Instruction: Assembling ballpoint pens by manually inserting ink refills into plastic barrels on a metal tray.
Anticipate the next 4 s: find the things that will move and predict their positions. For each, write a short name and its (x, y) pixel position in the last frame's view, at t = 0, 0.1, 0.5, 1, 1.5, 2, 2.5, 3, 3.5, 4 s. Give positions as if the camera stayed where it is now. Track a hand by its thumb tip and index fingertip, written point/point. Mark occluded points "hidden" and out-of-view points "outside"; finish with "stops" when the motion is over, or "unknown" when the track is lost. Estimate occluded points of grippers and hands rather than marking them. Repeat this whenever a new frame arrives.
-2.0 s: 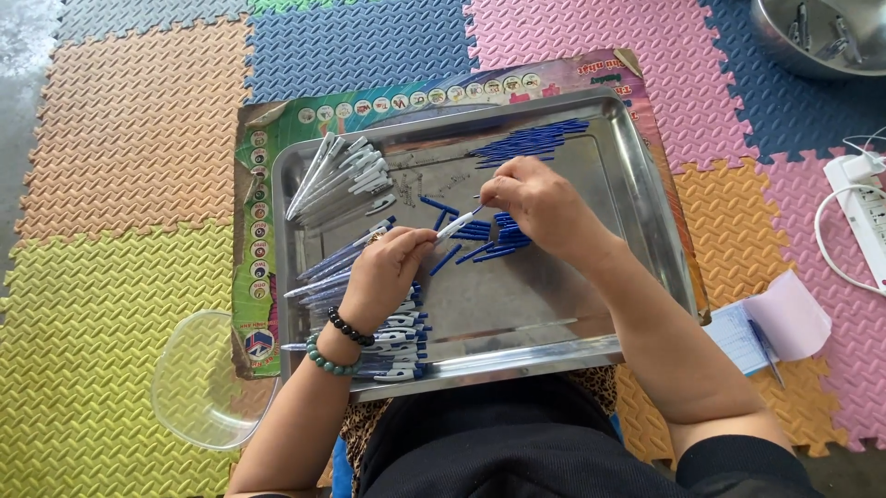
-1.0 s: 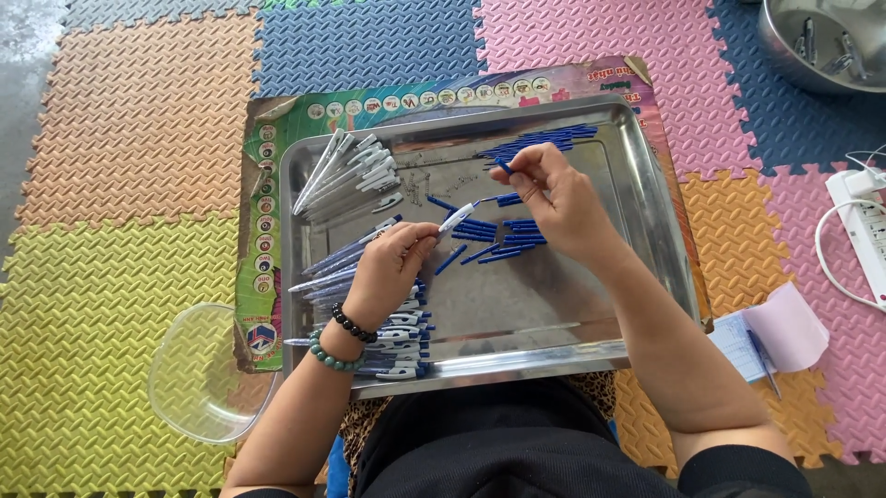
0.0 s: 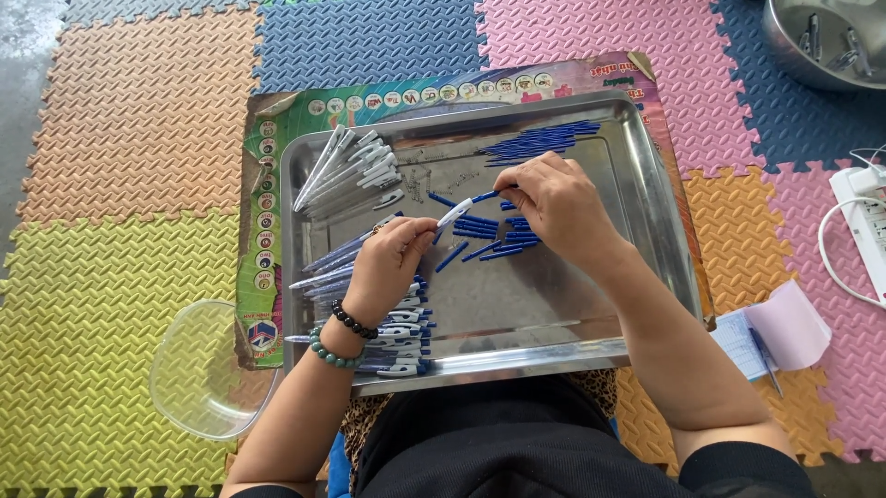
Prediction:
clear pen barrel with white clip: (438, 225) (439, 226) (444, 235) (443, 238) (429, 247) hidden hidden hidden hidden hidden
blue pen plunger: (487, 196) (488, 198) (491, 210) (487, 219) hidden hidden hidden hidden hidden hidden
bunch of assembled pens: (388, 315) (388, 315) (388, 315) (388, 315) (388, 315) (359, 307) (348, 301) (377, 264) (384, 205) (495, 123)
left hand: (427, 235)/(436, 216) (429, 237)/(439, 218) (431, 242)/(442, 224) (430, 245)/(442, 228) (417, 255)/(428, 240) (335, 382)/(342, 362) (317, 312)/(289, 301) (352, 269)/(366, 252) (394, 256)/(365, 182) (503, 151)/(465, 84)
right hand: (500, 191)/(499, 186) (501, 193)/(496, 188) (493, 211)/(495, 204) (488, 224)/(483, 217) (473, 235)/(472, 233) (353, 261)/(341, 231) (333, 299)/(375, 248) (338, 282)/(363, 267) (350, 219)/(375, 193) (497, 122)/(472, 117)

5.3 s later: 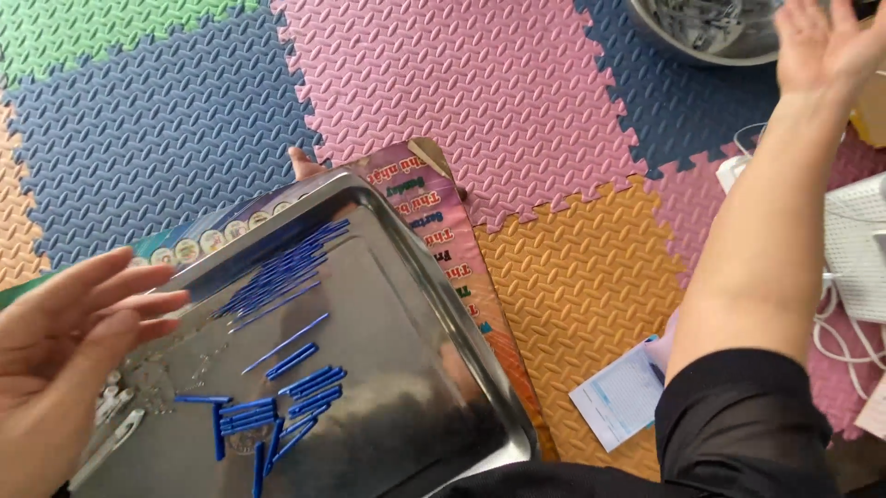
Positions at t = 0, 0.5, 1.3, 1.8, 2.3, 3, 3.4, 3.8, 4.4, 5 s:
clear pen barrel with white clip: (102, 454) (102, 454) (391, 218) (378, 212) (448, 260) (457, 260) (453, 252) (440, 247) (438, 251) (450, 256)
small metal spring: hidden hidden hidden hidden (506, 214) (483, 226) hidden hidden hidden hidden
thin blue ink refill: (285, 343) (285, 343) (285, 343) (285, 343) hidden hidden hidden (537, 204) (502, 216) (497, 220)
blue pen plunger: (291, 357) (291, 357) (291, 357) (291, 357) (291, 357) (291, 357) (291, 357) (291, 357) (291, 357) (435, 275)
left hand: (124, 322)/(128, 252) (243, 176)/(245, 135) (393, 209)/(390, 199) (378, 211)/(379, 200) (456, 263)/(455, 242) (452, 268)/(457, 249) (446, 261)/(458, 240) (439, 250)/(448, 234) (440, 251)/(449, 237) (446, 262)/(457, 247)
right hand: (885, 22)/outside (725, 158)/(713, 145) (508, 182)/(515, 180) (510, 199)/(516, 196) (515, 217)/(514, 213) (489, 226)/(489, 220) (510, 212)/(503, 206) (546, 188)/(552, 185) (520, 203)/(515, 197) (509, 203)/(499, 199)

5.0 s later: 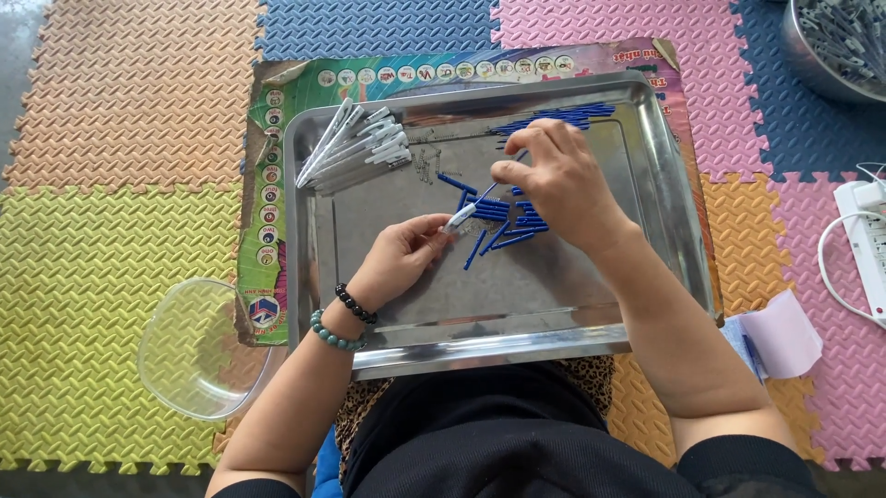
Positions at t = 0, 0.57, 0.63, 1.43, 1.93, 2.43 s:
blue pen plunger: (529, 187) (530, 188) (529, 184) (490, 210) stops
right hand: (502, 175)/(492, 171) (546, 190)/(552, 181) (541, 190)/(544, 185) (502, 201)/(497, 194) (501, 203)/(498, 203) (497, 204)/(499, 209)

